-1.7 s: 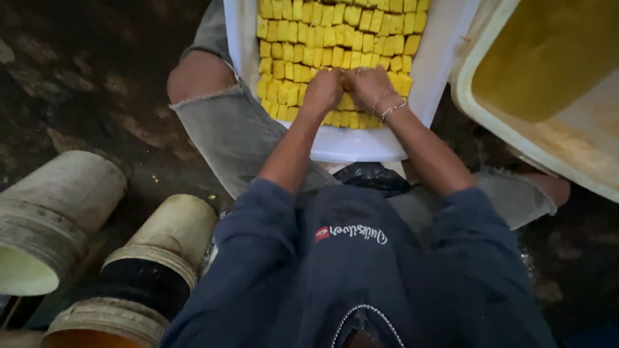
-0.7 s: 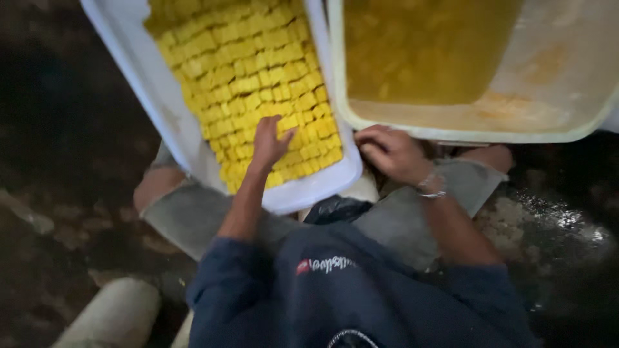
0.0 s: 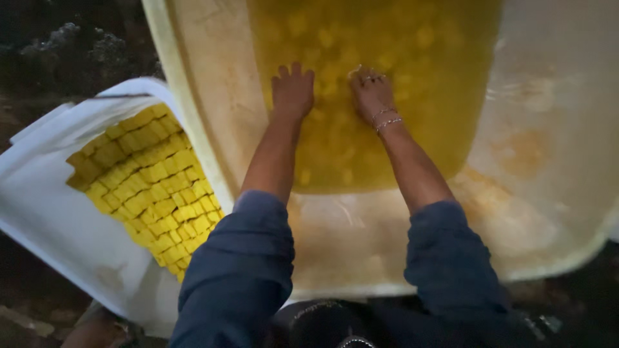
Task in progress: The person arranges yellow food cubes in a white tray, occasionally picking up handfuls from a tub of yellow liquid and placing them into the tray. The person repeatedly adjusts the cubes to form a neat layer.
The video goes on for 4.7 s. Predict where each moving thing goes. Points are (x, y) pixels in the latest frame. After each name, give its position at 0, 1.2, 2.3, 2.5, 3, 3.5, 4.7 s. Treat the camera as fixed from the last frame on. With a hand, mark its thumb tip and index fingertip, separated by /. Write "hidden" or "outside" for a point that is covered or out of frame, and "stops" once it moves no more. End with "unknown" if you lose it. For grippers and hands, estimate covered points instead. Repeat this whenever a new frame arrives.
handful of yellow food cubes: hidden hidden (334, 108) (337, 106) (381, 125) (240, 236) hidden
left hand: (309, 96)/(308, 74) (306, 79)/(285, 76) (325, 76)/(321, 84) (335, 86)/(334, 88) (376, 110)/(372, 101) (222, 238)/(225, 217) (303, 9)/outside
right hand: (363, 97)/(355, 81) (403, 67)/(413, 68) (367, 82)/(352, 88) (353, 91)/(350, 96) (402, 112)/(382, 99) (229, 265)/(224, 221) (392, 42)/(394, 33)

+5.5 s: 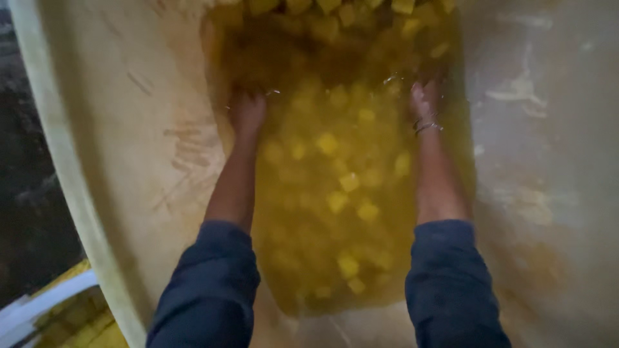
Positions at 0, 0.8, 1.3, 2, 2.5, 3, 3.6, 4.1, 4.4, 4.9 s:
handful of yellow food cubes: hidden (311, 106) (320, 95) outside (189, 339) (170, 323) hidden hidden hidden hidden
handful of yellow food cubes: hidden hidden hidden hidden hidden hidden hidden hidden (353, 191) (337, 175)
left hand: (257, 92)/(244, 85) (267, 81)/(271, 75) (309, 79)/(311, 69) outside/(163, 321) (166, 326)/(181, 311) (137, 340)/(160, 313) (280, 189)/(279, 191) (318, 182)/(310, 185) (325, 172)/(314, 172) (341, 175)/(329, 174)
right hand: (418, 65)/(435, 64) (335, 80)/(318, 81) (345, 88)/(327, 78) outside (173, 340)/(170, 337) (175, 329)/(194, 293) (395, 174)/(400, 165) (407, 169)/(413, 165) (385, 167)/(391, 163) (350, 170)/(328, 177)

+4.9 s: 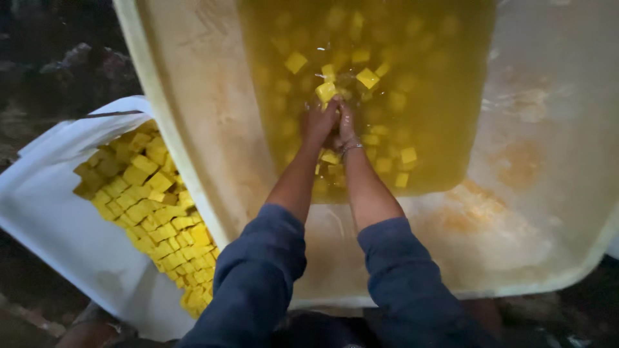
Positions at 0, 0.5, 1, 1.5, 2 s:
handful of yellow food cubes: (329, 99) (278, 86) (170, 204) hidden hidden
left hand: (334, 97)/(321, 98) (281, 116)/(272, 94) (139, 208)/(162, 199) (211, 146)/(227, 132) (293, 158)/(275, 152)
right hand: (342, 95)/(319, 101) (281, 92)/(304, 74) (164, 182)/(169, 179) (306, 154)/(298, 138) (408, 160)/(417, 154)

